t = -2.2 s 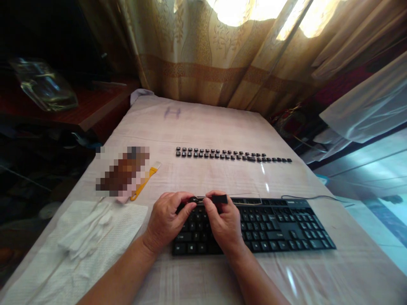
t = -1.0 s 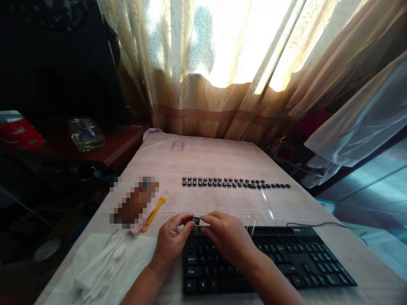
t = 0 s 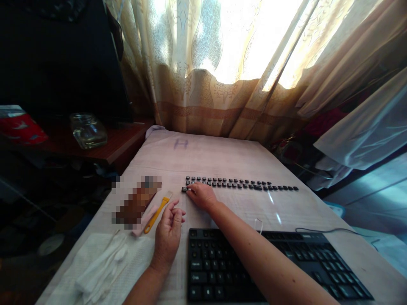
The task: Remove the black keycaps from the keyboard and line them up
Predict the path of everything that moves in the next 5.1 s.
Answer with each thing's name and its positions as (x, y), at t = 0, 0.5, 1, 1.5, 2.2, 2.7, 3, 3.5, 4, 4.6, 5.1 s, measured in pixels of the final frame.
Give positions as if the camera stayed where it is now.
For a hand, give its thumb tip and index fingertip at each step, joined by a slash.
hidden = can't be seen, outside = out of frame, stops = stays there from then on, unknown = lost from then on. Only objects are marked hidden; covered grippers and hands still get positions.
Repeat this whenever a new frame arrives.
wire keycap puller with black handle: (258, 231) (258, 231) (258, 231) (258, 231) (257, 241) (259, 244) (275, 231) (286, 235) (286, 235) (286, 231) (289, 237)
wide black keycap: (184, 190) (181, 190) (182, 189) (182, 190) (182, 190) (182, 190) (182, 190) (182, 190) (182, 190) (178, 190) (174, 191)
left hand: (179, 209)/(179, 201) (180, 209)/(179, 202) (181, 209)/(179, 202) (181, 209)/(180, 201) (187, 212)/(187, 207) (185, 213)/(188, 212) (177, 207)/(179, 199) (161, 205)/(164, 206) (184, 193)/(183, 185) unknown
right hand: (188, 191)/(186, 188) (184, 192)/(185, 191) (184, 191)/(184, 190) (192, 191)/(190, 188) (265, 232)/(263, 239) (249, 235)/(255, 247) (264, 222)/(260, 224) (280, 228)/(270, 224) (277, 226)/(271, 224) (273, 230)/(269, 221) (273, 235)/(266, 223)

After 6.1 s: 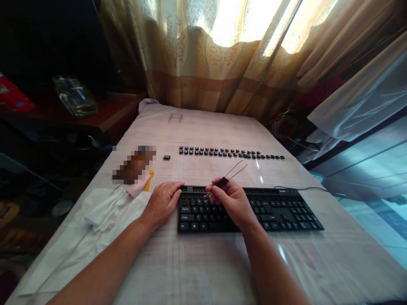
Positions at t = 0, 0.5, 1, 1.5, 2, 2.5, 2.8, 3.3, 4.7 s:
wire keycap puller with black handle: (222, 182) (214, 187) (207, 194) (193, 194) (198, 192) (214, 184) (214, 185) (212, 190) (223, 194)
small black keycap: hidden hidden (191, 201) (191, 201) (191, 201) (201, 196) (197, 196) (193, 200) (190, 193)
left hand: (179, 190)/(185, 185) (180, 190)/(185, 185) (180, 191)/(186, 186) (181, 191)/(186, 186) (181, 191)/(186, 186) (183, 193)/(188, 185) (196, 206)/(197, 196) (194, 201)/(194, 199) (188, 197)/(191, 189)
right hand: (211, 186)/(213, 184) (205, 193)/(206, 191) (200, 199)/(197, 200) (192, 200)/(188, 201) (194, 198)/(192, 200) (208, 187)/(207, 189) (207, 190)/(206, 191) (202, 196)/(199, 196) (228, 191)/(215, 188)

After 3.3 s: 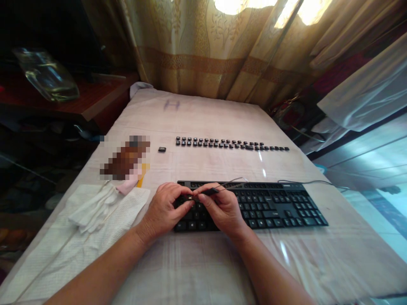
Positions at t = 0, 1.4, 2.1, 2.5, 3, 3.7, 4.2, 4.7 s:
wire keycap puller with black handle: (211, 191) (223, 190) (223, 182) stops
small black keycap: (190, 197) (187, 189) (187, 192) (190, 198) stops
left hand: (191, 198)/(191, 196) (184, 195)/(188, 185) (186, 196)/(188, 191) (187, 199)/(193, 198) (190, 205)/(193, 201) (187, 199)/(189, 196) stops
right hand: (200, 194)/(196, 195) (228, 186)/(214, 182) (207, 193)/(199, 186) (195, 204)/(187, 194) (195, 203)/(188, 197) (197, 202)/(194, 197) (194, 203)/(192, 198) (194, 203)/(191, 197)

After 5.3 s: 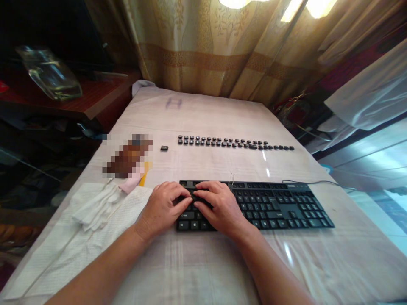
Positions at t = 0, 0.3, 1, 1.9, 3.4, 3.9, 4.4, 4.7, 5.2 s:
right hand: (196, 201)/(193, 196) (197, 197)/(195, 199) (212, 187)/(205, 187) (193, 199)/(194, 194) (226, 182)/(220, 180) (224, 184)/(217, 182) (223, 184)/(216, 182) (222, 184)/(214, 182) (203, 208)/(195, 201)

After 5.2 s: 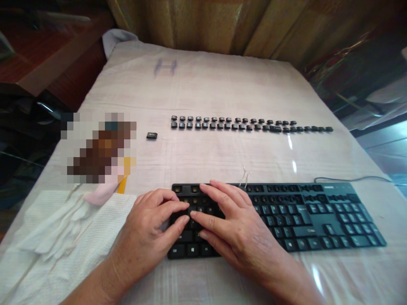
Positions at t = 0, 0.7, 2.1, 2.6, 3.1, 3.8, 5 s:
left hand: (182, 213)/(188, 206) (183, 213)/(187, 206) (176, 208)/(184, 206) (162, 194)/(172, 189) (163, 195)/(173, 191) (164, 195)/(173, 191) (182, 218)/(190, 208)
right hand: (205, 226)/(192, 217) (205, 220)/(191, 213) (191, 212)/(189, 211) (192, 211)/(187, 208) (196, 212)/(190, 215) (193, 212)/(184, 208) (197, 216)/(190, 200)

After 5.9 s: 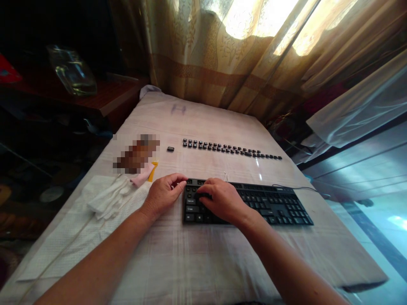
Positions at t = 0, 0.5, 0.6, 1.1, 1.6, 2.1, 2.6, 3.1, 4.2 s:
left hand: (185, 182)/(188, 182) (185, 184)/(188, 182) (185, 184)/(188, 183) (185, 184)/(188, 183) (185, 185)/(188, 182) (184, 185)/(189, 182) (184, 186)/(190, 184) (189, 196)/(200, 195) (183, 196)/(199, 195)
right hand: (202, 198)/(197, 193) (202, 198)/(197, 194) (202, 197)/(197, 193) (200, 196)/(197, 193) (198, 196)/(198, 196) (198, 196)/(197, 197) (224, 182)/(218, 180) (240, 183)/(232, 181) (229, 188)/(224, 186)

